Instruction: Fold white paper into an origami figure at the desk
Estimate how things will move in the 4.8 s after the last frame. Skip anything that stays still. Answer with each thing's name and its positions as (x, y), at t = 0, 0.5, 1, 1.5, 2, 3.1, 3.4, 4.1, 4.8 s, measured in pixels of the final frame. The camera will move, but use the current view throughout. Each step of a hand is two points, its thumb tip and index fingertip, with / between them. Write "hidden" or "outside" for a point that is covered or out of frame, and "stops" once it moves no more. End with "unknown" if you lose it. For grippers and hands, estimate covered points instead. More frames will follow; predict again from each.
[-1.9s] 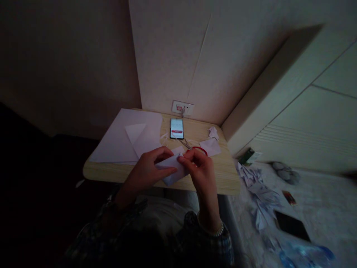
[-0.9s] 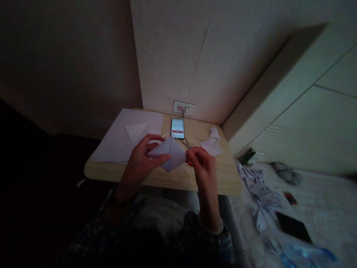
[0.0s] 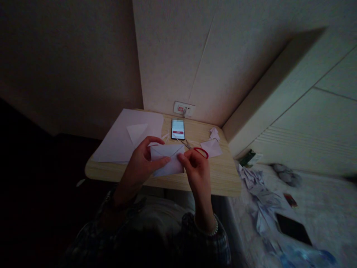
white origami paper: (168, 159) (170, 162) (171, 162) (167, 156) (173, 161) (173, 163) stops
left hand: (172, 159)/(161, 145) (173, 164)/(165, 150) (175, 163)/(166, 150) (170, 154)/(158, 144) (176, 163)/(166, 149) (179, 164)/(172, 152) (178, 169)/(173, 157) (179, 168)/(176, 158) (168, 151)/(168, 157)
right hand: (178, 154)/(180, 164) (178, 155)/(184, 160) (184, 152)/(186, 160) (177, 152)/(180, 168) (181, 152)/(185, 164) (176, 156)/(178, 156) (178, 155)/(181, 163) (179, 155)/(180, 164) (175, 158)/(176, 162)

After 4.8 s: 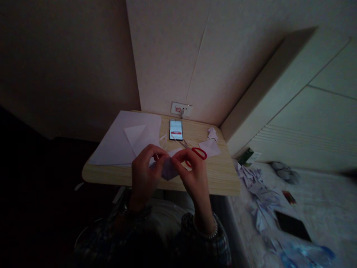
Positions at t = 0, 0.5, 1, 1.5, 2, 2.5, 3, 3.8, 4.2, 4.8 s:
white origami paper: (170, 167) (168, 159) (171, 164) (176, 169) (184, 169) (186, 168) (179, 173) (177, 176) (178, 174) (178, 167)
left hand: (165, 152)/(165, 159) (167, 151)/(166, 150) (173, 157)/(172, 161) (170, 160)/(170, 164) (170, 158)/(172, 159) (175, 160)/(174, 163) (180, 160)/(180, 163) (180, 160)/(179, 163) (178, 160)/(177, 163) (177, 159)/(178, 161)
right hand: (173, 159)/(174, 163) (177, 156)/(178, 158) (176, 155)/(176, 159) (181, 155)/(181, 160) (194, 154)/(193, 159) (196, 154)/(195, 159) (185, 156)/(185, 161) (184, 157)/(184, 162) (184, 156)/(184, 161) (186, 155)/(185, 159)

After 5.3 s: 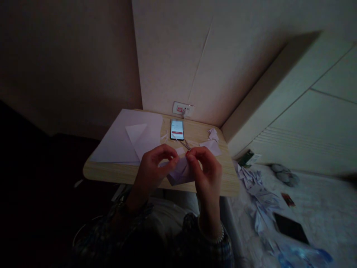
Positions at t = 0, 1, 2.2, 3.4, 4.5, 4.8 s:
white origami paper: (181, 171) (184, 162) (173, 152) (178, 157) (171, 169) (166, 169)
left hand: (179, 159)/(177, 161) (185, 160)/(177, 157) (173, 151)/(163, 130) (169, 151)/(174, 146) (162, 144)/(167, 144) (160, 144)/(164, 144)
right hand: (187, 155)/(187, 158) (201, 149)/(200, 153) (174, 161)/(181, 138) (188, 154)/(188, 146) (180, 166)/(178, 148) (175, 171)/(170, 154)

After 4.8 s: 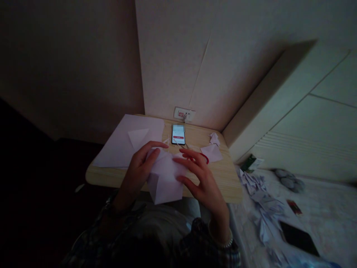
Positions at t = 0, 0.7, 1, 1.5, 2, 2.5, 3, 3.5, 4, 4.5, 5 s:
white origami paper: (167, 174) (168, 174) (166, 175) (175, 182) (179, 178) (186, 170) (177, 160) (168, 146) (171, 149) (178, 153) (179, 161)
left hand: (162, 149)/(166, 149) (167, 169)/(168, 141) (167, 173)/(169, 143) (171, 192)/(181, 159) (173, 174)/(173, 175) (169, 174)/(176, 156) (166, 158)/(173, 154) (157, 148)/(158, 139) (163, 162)/(161, 140) (166, 159)/(168, 153) (169, 157)/(168, 159)
right hand: (177, 176)/(172, 159) (177, 176)/(176, 157) (177, 178)/(172, 164) (190, 163)/(182, 172) (201, 157)/(198, 168) (216, 154)/(213, 163) (194, 160)/(188, 158) (187, 167)/(181, 171) (182, 166)/(182, 150) (184, 166)/(187, 149) (193, 158)/(190, 161)

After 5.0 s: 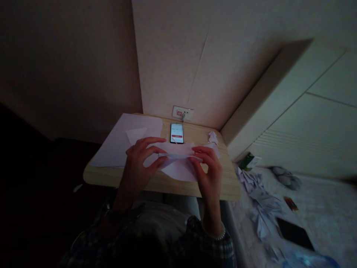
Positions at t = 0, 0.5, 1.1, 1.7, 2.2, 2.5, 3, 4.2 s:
white origami paper: (177, 159) (180, 171) (165, 157) (171, 152) (175, 159) (174, 165) (173, 165) (172, 167)
left hand: (168, 155)/(167, 158) (177, 170)/(172, 161) (165, 151)/(156, 141) (168, 153)/(162, 147) (166, 152)/(171, 154) (164, 151)/(167, 153) (152, 144)/(167, 144) (165, 154)/(167, 145)
right hand: (191, 157)/(188, 159) (194, 156)/(192, 162) (196, 156)/(189, 166) (183, 164)/(181, 156) (186, 161)/(185, 158) (191, 157)/(188, 155) (189, 159)/(199, 147) (194, 163)/(192, 169)

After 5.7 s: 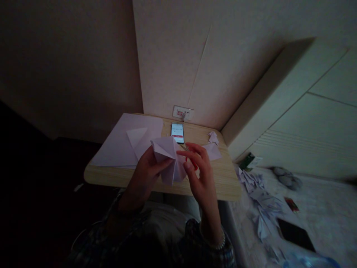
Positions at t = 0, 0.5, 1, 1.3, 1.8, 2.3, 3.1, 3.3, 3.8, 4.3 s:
white origami paper: (171, 159) (171, 158) (177, 164) (176, 157) (171, 154) (173, 159) (172, 162) (176, 167) (180, 170) (177, 163)
left hand: (176, 156)/(170, 145) (171, 160)/(165, 146) (176, 164)/(173, 156) (169, 157)/(165, 148) (173, 166)/(169, 135) (166, 152)/(166, 138) (168, 153)/(165, 146) (172, 163)/(169, 142) (166, 166)/(169, 166) (149, 143)/(172, 157)
right hand: (184, 160)/(177, 153) (181, 164)/(175, 158) (185, 163)/(185, 156) (192, 159)/(193, 157) (192, 160)/(187, 160) (193, 160)/(180, 160) (189, 161)/(192, 152) (196, 159)/(209, 142) (201, 165)/(195, 177) (199, 164)/(191, 176)

